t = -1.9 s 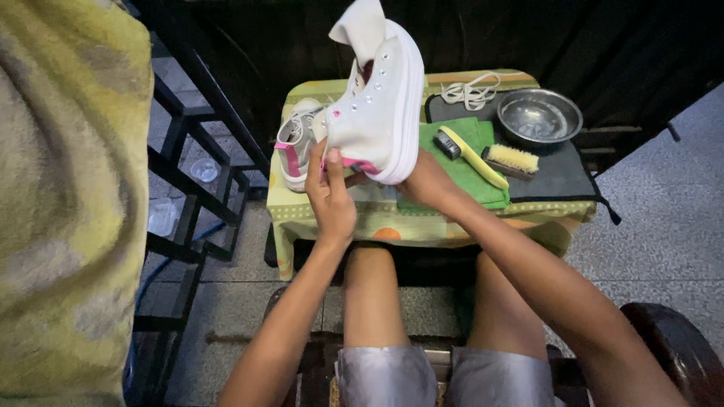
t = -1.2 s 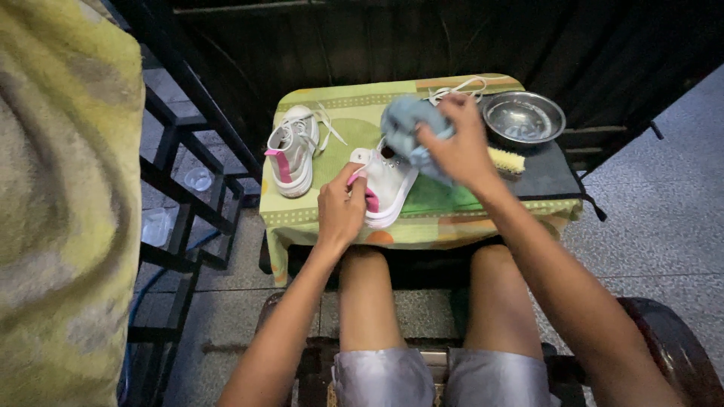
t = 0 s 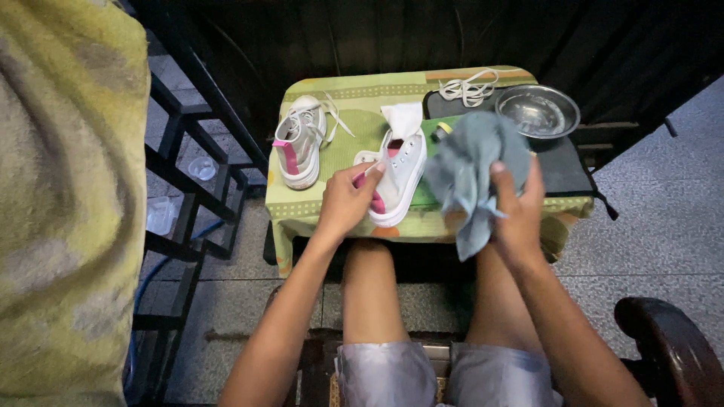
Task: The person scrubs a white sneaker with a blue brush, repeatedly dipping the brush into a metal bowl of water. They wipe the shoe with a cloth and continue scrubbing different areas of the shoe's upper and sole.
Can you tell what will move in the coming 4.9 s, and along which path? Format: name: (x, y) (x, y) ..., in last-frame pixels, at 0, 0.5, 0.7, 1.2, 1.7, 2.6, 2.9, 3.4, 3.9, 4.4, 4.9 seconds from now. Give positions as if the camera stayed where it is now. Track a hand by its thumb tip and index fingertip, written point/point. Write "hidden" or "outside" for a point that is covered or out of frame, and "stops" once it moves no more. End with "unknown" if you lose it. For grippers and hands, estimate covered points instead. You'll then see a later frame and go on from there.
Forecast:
white and pink unlaced sneaker: (396, 170) (389, 170) (400, 156) (397, 169) (404, 157) (415, 159) (406, 165) (413, 161) (411, 157) (406, 166) (410, 165)
blue-grey cloth: (473, 172) (419, 152) (415, 184) (447, 170) (410, 185) (410, 203) (442, 190) (409, 196) (398, 200) (439, 192) (413, 228)
left hand: (382, 170)/(388, 169) (372, 169)/(380, 169) (367, 171)/(376, 171) (375, 169)/(384, 168) (381, 167)/(390, 167) (378, 167)/(393, 191) (385, 176)/(390, 192) (377, 173)/(379, 193) (377, 168)/(380, 188) (386, 171)/(387, 187) (385, 178)/(383, 197)
right hand: (494, 162)/(502, 144) (413, 179)/(409, 153) (412, 208)/(401, 190) (442, 165)/(454, 140) (410, 210)/(392, 190) (421, 235)/(396, 214) (437, 207)/(444, 174) (408, 220)/(396, 200) (396, 230)/(381, 198) (433, 206)/(430, 170) (412, 244)/(399, 226)

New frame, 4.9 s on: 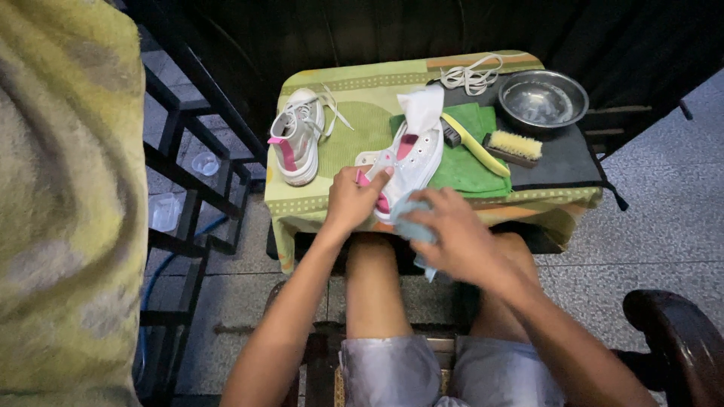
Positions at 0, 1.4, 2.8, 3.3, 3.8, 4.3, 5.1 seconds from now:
white and pink unlaced sneaker: (409, 158) (404, 170) (395, 177) (392, 191) (393, 179) (378, 130) (407, 144)
blue-grey cloth: (413, 224) (444, 173) (421, 175) (406, 169) (421, 169) (488, 60) (353, 147)
blue and yellow handled brush: (473, 144) (473, 144) (473, 144) (473, 144) (473, 144) (473, 144) (467, 116)
left hand: (384, 173)/(382, 193) (389, 182)/(404, 168) (389, 171)/(392, 171) (390, 171)/(400, 167) (389, 170)/(400, 167) (348, 142)/(358, 138) (375, 151)/(381, 171)
right hand: (412, 240)/(398, 222) (446, 146)/(443, 116) (403, 128)/(415, 134) (388, 162)/(410, 136) (401, 118)/(416, 126) (566, 3)/(587, 5) (476, 136)/(484, 123)

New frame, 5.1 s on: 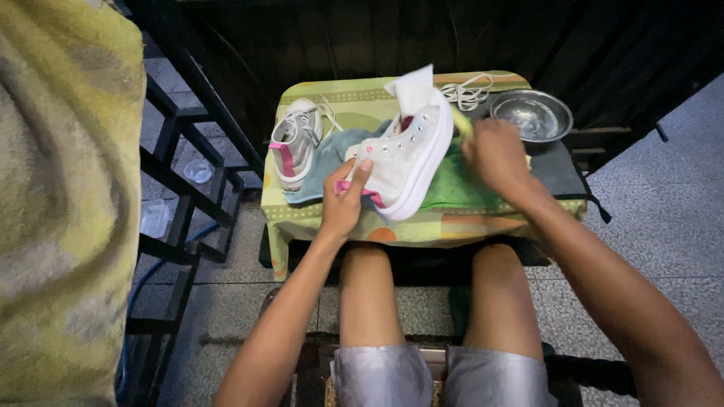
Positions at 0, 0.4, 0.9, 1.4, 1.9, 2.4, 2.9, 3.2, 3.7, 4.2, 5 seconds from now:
white and pink unlaced sneaker: (405, 153) (434, 173) (431, 170) (430, 172) (430, 173) (428, 178) (433, 167) stops
blue and yellow handled brush: (463, 127) (551, 109) (542, 115) (628, 52) (547, 57) (455, 168) (441, 183) (441, 195) (451, 178) (474, 153) (485, 147)
left hand: (374, 158)/(379, 178) (409, 176)/(393, 195) (408, 173)/(386, 195) (402, 174)/(390, 166) (407, 174)/(400, 171) (407, 175)/(408, 185) stops
right hand: (469, 148)/(476, 136) (547, 116)/(551, 97) (538, 130)/(543, 110) (612, 55)/(639, 27) (543, 79)/(544, 67) (457, 154)/(478, 162) (442, 172)/(443, 185) (440, 189)/(452, 197) (440, 186)/(459, 194) (461, 159)/(482, 172) (472, 154)/(498, 168)

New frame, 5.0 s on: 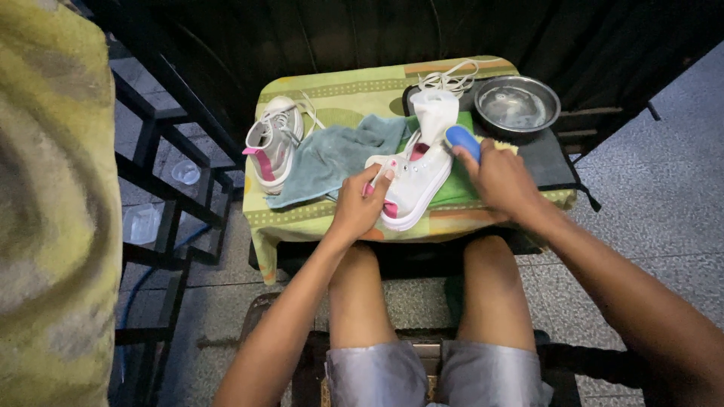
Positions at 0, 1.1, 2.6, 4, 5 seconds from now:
blue and yellow handled brush: (466, 145) (442, 168) (432, 183) (416, 204) (413, 208)
right hand: (456, 150)/(483, 163) (439, 172)/(459, 184) (425, 186)/(444, 186) (408, 221)/(435, 201) (412, 224)/(423, 196)

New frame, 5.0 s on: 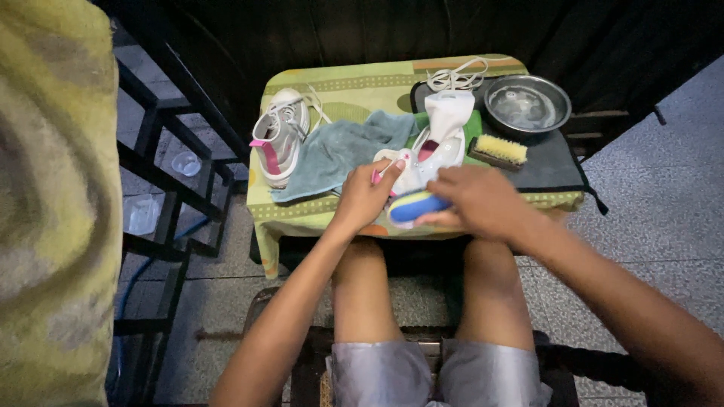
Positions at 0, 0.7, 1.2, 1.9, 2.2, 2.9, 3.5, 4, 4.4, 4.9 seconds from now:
blue and yellow handled brush: (421, 206) (418, 217) (436, 187) (440, 182) (445, 186) (450, 165) (439, 188) (443, 175) (436, 189) (445, 174)
right hand: (419, 222)/(431, 194) (415, 237)/(418, 202) (432, 194)/(443, 182) (432, 186)/(445, 186) (438, 195)/(450, 196) (445, 163)/(467, 178) (433, 193)/(454, 204) (433, 177)/(459, 195) (428, 186)/(444, 204) (438, 174)/(456, 187)

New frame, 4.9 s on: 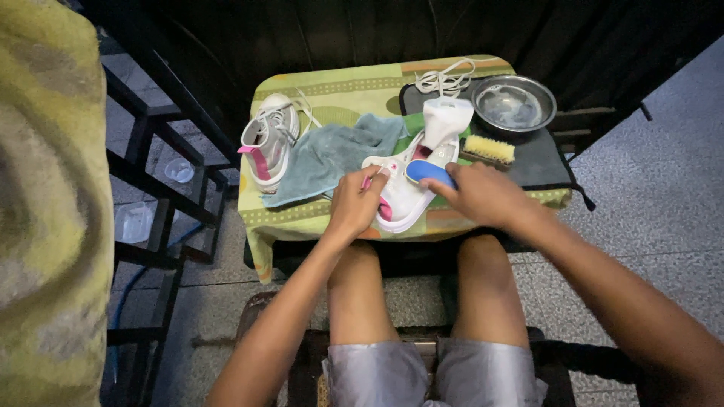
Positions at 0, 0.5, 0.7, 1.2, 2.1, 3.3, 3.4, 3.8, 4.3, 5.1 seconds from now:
blue and yellow handled brush: (434, 174) (446, 167) (456, 146) (463, 145) (456, 160) (450, 165) (457, 151) (425, 184) (424, 167) (406, 183)
left hand: (383, 173)/(393, 178) (382, 174)/(390, 179) (384, 172)/(392, 178) (385, 170)/(394, 178) (384, 170)/(390, 177) (385, 173)/(393, 180) (386, 174)/(392, 178) (386, 175)/(391, 174) (391, 200)/(406, 179) (391, 200)/(407, 177)
right hand: (427, 174)/(446, 187) (437, 164)/(456, 178) (443, 153)/(474, 164) (453, 148)/(481, 166) (449, 165)/(471, 182) (446, 162)/(457, 180) (449, 154)/(476, 165) (416, 188)/(433, 200) (424, 176)/(439, 178) (400, 195)/(411, 189)

